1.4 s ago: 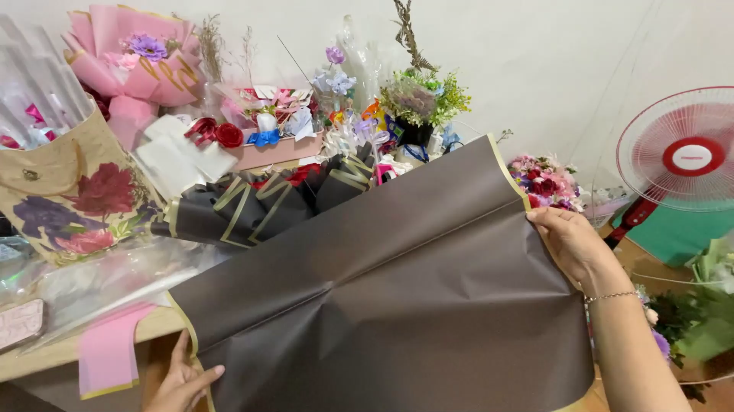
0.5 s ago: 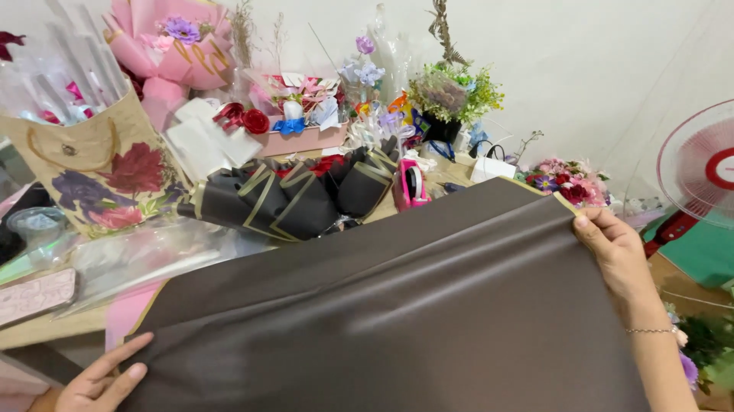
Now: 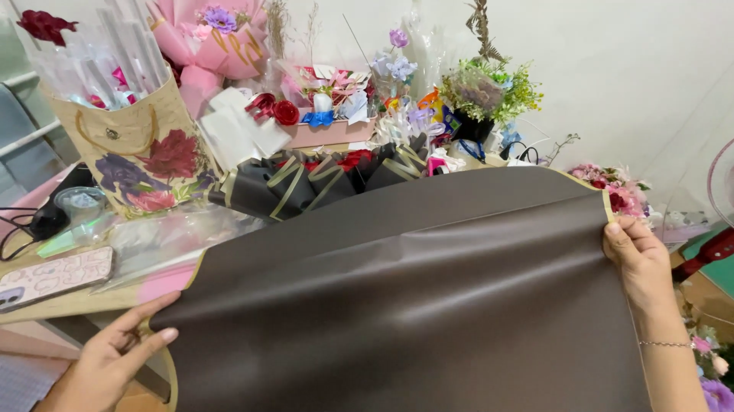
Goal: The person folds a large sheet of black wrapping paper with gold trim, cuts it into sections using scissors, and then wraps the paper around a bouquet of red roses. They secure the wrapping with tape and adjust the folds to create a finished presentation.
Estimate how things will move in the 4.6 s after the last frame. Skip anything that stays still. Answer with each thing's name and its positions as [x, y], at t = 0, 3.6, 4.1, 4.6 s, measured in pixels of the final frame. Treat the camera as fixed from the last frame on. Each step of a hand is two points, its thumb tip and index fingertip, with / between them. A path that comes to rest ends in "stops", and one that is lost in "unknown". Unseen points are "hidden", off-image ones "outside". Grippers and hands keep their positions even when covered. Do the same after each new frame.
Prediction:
black wrapping paper sheet with gold trim: [401, 303] [268, 332] [277, 327] [274, 328]
left hand: [170, 337]/[175, 299] [213, 211]/[205, 208] [215, 202]/[209, 198] [223, 216]/[221, 212]

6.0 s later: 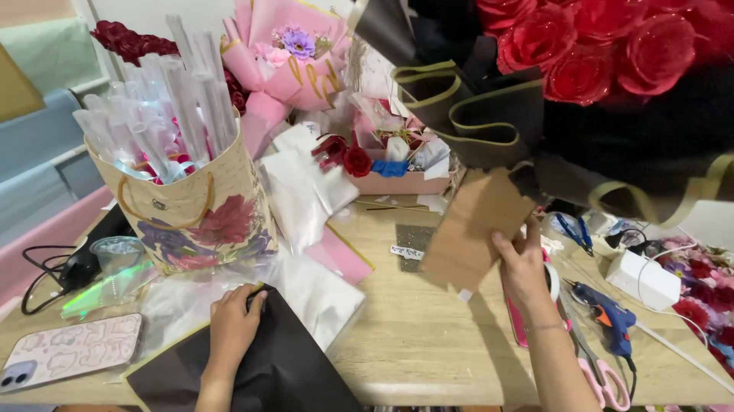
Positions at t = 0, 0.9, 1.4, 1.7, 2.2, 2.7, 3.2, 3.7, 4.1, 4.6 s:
black wrapping paper sheet with gold trim: [270, 372] [276, 333] [274, 339] [268, 347] [274, 346] [268, 346] [268, 346] [267, 348] [278, 356] [333, 324]
red rose bouquet in black wrap with cardboard base: [550, 109] [437, 106] [436, 104] [431, 106] [432, 109] [419, 101] [414, 91] [418, 99] [418, 106] [438, 140]
left hand: [264, 294]/[260, 287] [263, 297]/[260, 298] [263, 296]/[260, 297] [263, 294]/[260, 293] [261, 294]/[259, 293] [260, 296]/[258, 293] [260, 295]/[257, 294] [258, 288]/[258, 286] [282, 268]/[279, 264] [345, 218]/[343, 217]
right hand: [498, 234]/[514, 210] [412, 183]/[417, 160] [412, 177]/[415, 160] [414, 175]/[417, 165] [414, 169]/[417, 163] [412, 163]/[418, 154] [392, 192]/[421, 167] [396, 196]/[426, 176] [405, 213]/[435, 196] [387, 363]/[378, 350]

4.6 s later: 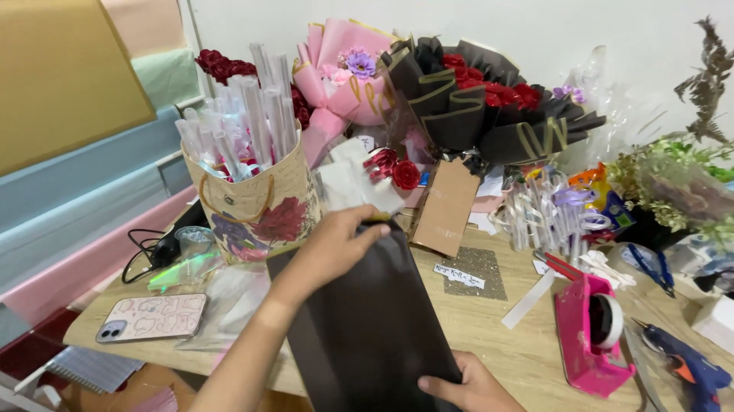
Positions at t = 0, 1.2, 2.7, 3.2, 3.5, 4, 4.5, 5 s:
black wrapping paper sheet with gold trim: [367, 332] [446, 327] [485, 376] [485, 375] [481, 376] [480, 381] [471, 393] [464, 395]
left hand: [386, 229]/[385, 228] outside [486, 390]/[465, 377] [470, 385]/[459, 391] [464, 387]/[455, 393] [466, 386]/[458, 391] [540, 401]/[519, 350] [531, 400]/[521, 352]
right hand: [418, 381]/[410, 366] [552, 338]/[515, 335] outside/[561, 411] outside/[718, 405] outside/[718, 402] outside outside outside

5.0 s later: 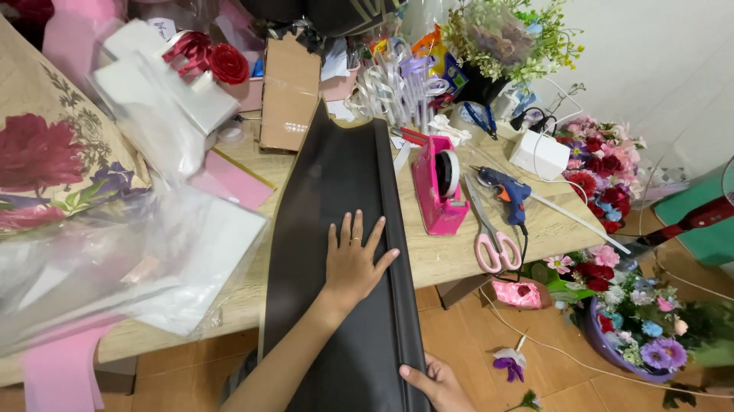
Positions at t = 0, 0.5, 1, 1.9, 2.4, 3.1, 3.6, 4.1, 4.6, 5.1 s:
black wrapping paper sheet with gold trim: [342, 272] [338, 272] [337, 273] [335, 273] [336, 269] [335, 268] [338, 258] [337, 231] stops
red utility knife: [414, 136] [414, 136] [414, 136] [414, 136] [414, 136] [414, 136] [414, 136] [414, 136] [420, 135] [458, 84]
left hand: [396, 254]/[383, 219] [391, 251]/[383, 218] [395, 257]/[383, 220] [374, 248]/[382, 221] [385, 251]/[381, 225] [388, 251]/[384, 224] [390, 243]/[373, 216] [390, 248]/[375, 217] [392, 254]/[375, 224] [382, 234]/[372, 212]
right hand: [402, 365]/[393, 351] [401, 376]/[393, 351] [403, 377]/[394, 354] [402, 381]/[395, 351] [401, 381]/[398, 349] [403, 380]/[397, 351] [501, 257]/[489, 253] [442, 136]/[435, 137] [438, 151]/[437, 145] [447, 108]/[453, 100]

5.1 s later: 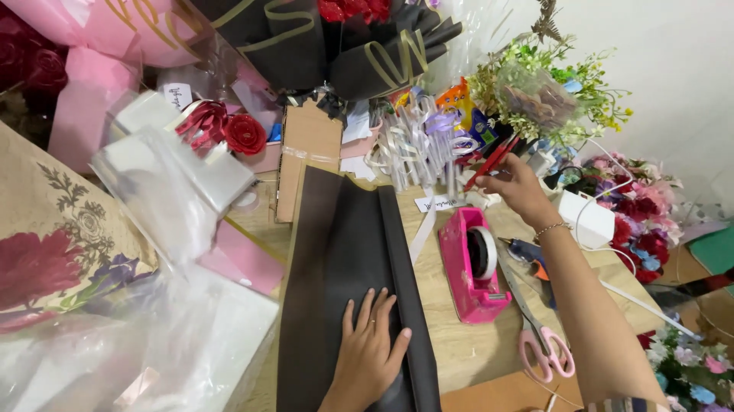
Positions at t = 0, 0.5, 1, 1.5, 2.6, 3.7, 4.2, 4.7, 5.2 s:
black wrapping paper sheet with gold trim: [353, 324] [352, 337] [350, 340] [353, 341] [351, 343] [352, 341] [358, 355] [357, 355] [357, 346]
red utility knife: [493, 161] [412, 264] [388, 291] [397, 295] [393, 295] [489, 386] outside outside outside
left hand: [407, 331]/[395, 300] [406, 332]/[400, 300] [398, 330]/[402, 302] [402, 336]/[404, 309] [402, 337]/[405, 308] [398, 332]/[395, 302] [416, 344]/[398, 304] [420, 350]/[402, 311] [404, 336]/[402, 307]
right hand: [478, 178]/[484, 169] [409, 288]/[420, 270] [389, 322]/[396, 308] [404, 273]/[414, 260] [401, 275]/[406, 261] [456, 363]/[451, 353] outside outside outside

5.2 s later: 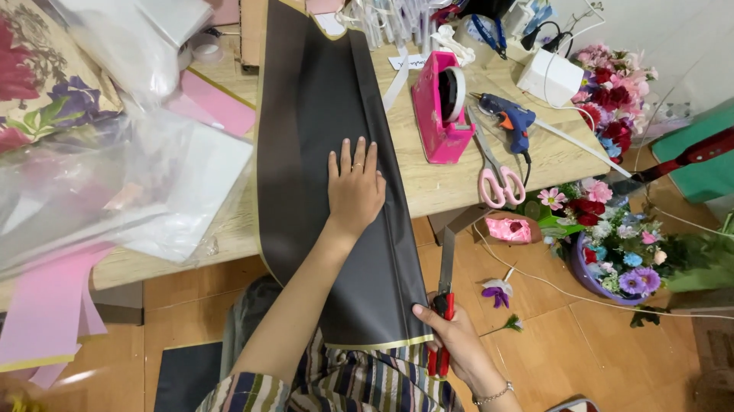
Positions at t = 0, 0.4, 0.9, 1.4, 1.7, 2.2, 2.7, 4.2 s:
red utility knife: [443, 315] [469, 375] [434, 409] [430, 398] [445, 402] [444, 397] [443, 397] [463, 398]
left hand: [376, 171]/[374, 144] [392, 173]/[369, 145] [394, 170]/[373, 145] [394, 172]/[372, 146] [393, 172]/[373, 146] [394, 173]/[372, 146] [394, 175]/[370, 149] [398, 181]/[370, 150]
right hand: [414, 306]/[442, 318] [468, 350]/[439, 359] [423, 403]/[424, 397] [415, 369]/[424, 368] [429, 372]/[428, 353] [426, 366]/[427, 350] [425, 366]/[423, 341] [447, 393]/[450, 382]

